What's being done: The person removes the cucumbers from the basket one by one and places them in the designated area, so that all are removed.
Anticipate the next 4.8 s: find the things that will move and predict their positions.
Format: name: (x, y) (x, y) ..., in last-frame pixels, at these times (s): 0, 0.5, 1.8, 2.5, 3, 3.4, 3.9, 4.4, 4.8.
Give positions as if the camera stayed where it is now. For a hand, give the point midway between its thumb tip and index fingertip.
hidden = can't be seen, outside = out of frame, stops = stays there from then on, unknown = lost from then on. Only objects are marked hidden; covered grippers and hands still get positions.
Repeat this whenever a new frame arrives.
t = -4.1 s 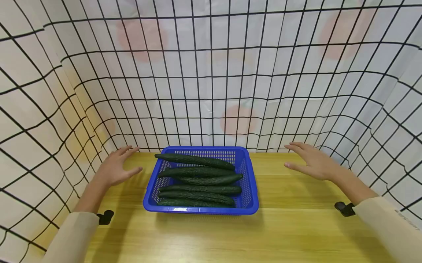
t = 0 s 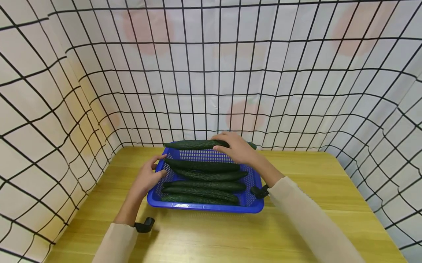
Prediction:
dark green cucumber: (210, 145) (244, 144) (302, 165) (297, 168) (298, 173) stops
right hand: (216, 143) (250, 143) (306, 164) (297, 166) (296, 168) (294, 160) (273, 148) (244, 143) (223, 144)

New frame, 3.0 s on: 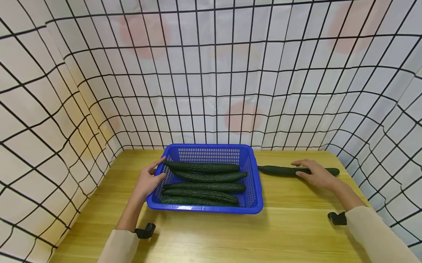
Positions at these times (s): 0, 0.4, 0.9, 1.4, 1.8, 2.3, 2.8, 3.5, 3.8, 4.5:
dark green cucumber: (202, 168) (202, 168) (202, 168) (202, 168) (202, 168) (202, 168) (202, 168) (201, 169) (202, 169) (204, 153)
right hand: (296, 167) (294, 159) (272, 148) (242, 144) (221, 145) (209, 154) (207, 164) (208, 168) (207, 168) (210, 152)

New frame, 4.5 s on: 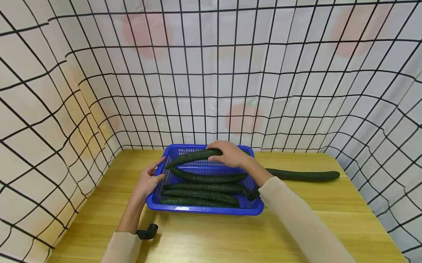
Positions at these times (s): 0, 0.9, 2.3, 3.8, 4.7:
dark green cucumber: (204, 154) (240, 149) (301, 167) (303, 182) (304, 182)
right hand: (210, 153) (246, 149) (307, 167) (295, 173) (257, 155)

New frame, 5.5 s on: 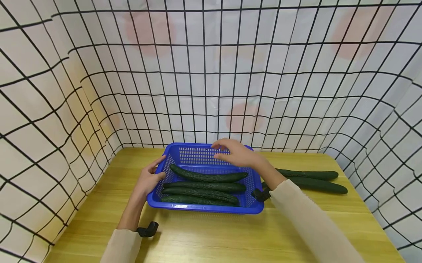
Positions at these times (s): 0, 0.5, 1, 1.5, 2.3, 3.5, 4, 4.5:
dark green cucumber: (208, 178) (208, 178) (208, 178) (207, 178) (209, 165) (241, 153) (267, 159) (293, 166)
right hand: (216, 151) (204, 162) (202, 173) (204, 177) (203, 164) (235, 153) (262, 157) (284, 164)

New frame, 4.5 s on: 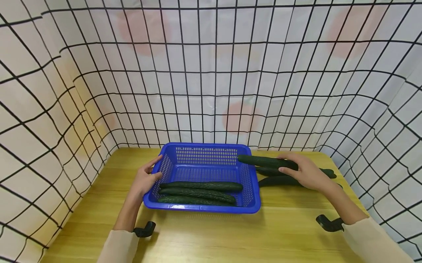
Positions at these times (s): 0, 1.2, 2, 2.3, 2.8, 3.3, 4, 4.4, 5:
dark green cucumber: (289, 165) (305, 189) (304, 192) stops
right hand: (280, 163) (297, 188) (294, 189) (291, 182) (270, 165) (244, 161) (209, 157) (199, 164) (198, 179)

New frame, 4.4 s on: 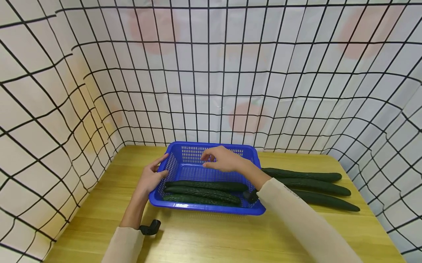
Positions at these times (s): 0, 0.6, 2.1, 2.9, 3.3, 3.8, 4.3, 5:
dark green cucumber: (206, 186) (206, 186) (212, 169) (220, 154) (239, 155) (263, 162) (289, 168) (316, 186)
right hand: (205, 164) (203, 179) (206, 169) (216, 156) (235, 156) (260, 161) (285, 166) (314, 183)

